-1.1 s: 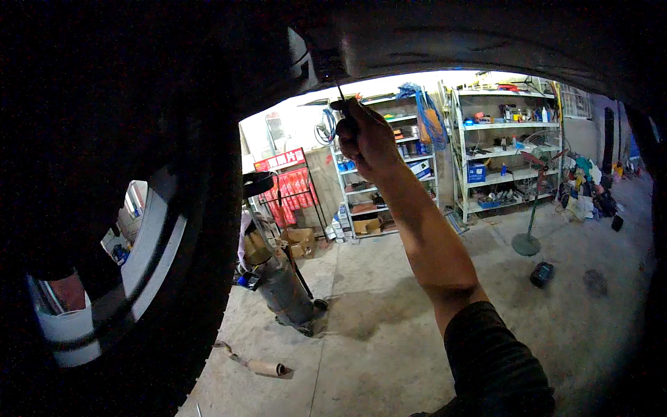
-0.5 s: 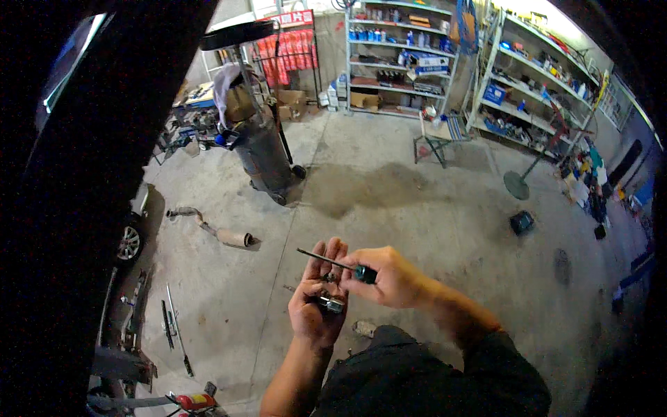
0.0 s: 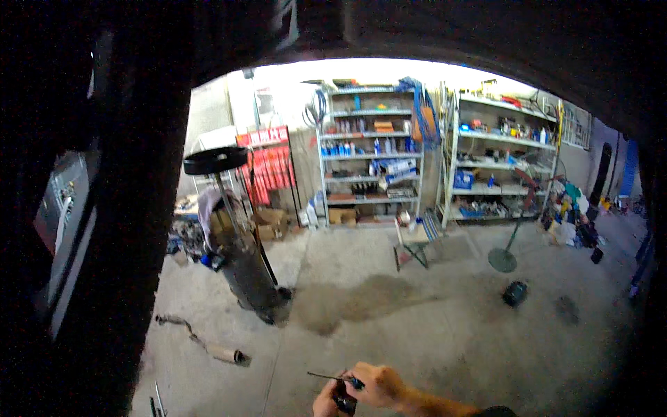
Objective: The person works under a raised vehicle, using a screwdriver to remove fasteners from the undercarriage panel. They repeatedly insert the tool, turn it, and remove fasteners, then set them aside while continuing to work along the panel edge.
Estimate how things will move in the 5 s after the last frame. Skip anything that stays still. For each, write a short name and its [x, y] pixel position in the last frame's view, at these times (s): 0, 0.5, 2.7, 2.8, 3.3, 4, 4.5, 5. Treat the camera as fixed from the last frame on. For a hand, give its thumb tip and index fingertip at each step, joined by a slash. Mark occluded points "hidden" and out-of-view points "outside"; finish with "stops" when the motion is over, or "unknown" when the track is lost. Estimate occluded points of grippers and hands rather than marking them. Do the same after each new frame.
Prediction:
dark-handled screwdriver: [345, 379] [357, 326] [354, 54] [380, 61] [391, 40] [368, 58] [369, 49] [381, 36]
metal socket and small fasteners: [343, 403] [316, 333] [250, 43] [259, 36] [267, 41] [269, 45] [269, 41] [272, 49]
left hand: [331, 384]/[343, 377] [338, 326]/[342, 324] outside outside outside outside outside outside
right hand: [350, 386]/[351, 377] [352, 335]/[350, 322] [349, 104]/[357, 67] [380, 108]/[383, 78] [396, 75]/[403, 44] [371, 79]/[382, 83] [366, 77]/[376, 74] [378, 64]/[386, 50]

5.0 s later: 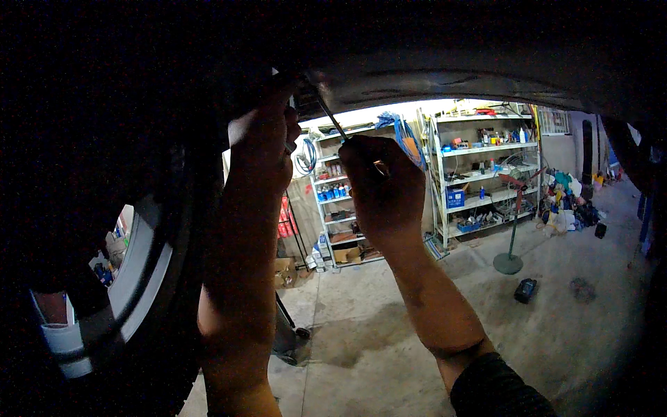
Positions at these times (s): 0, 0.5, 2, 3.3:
dark-handled screwdriver: [345, 139] [343, 143] [352, 141] [366, 130]
metal socket and small fasteners: [289, 151] [294, 160] [312, 155] [326, 144]
left hand: [293, 75]/[281, 93] [300, 90]/[294, 111] [271, 104]/[281, 106] [283, 94]/[292, 93]
right hand: [346, 156]/[349, 146] [344, 156]/[344, 156] [348, 157]/[355, 155] [383, 167]/[391, 156]

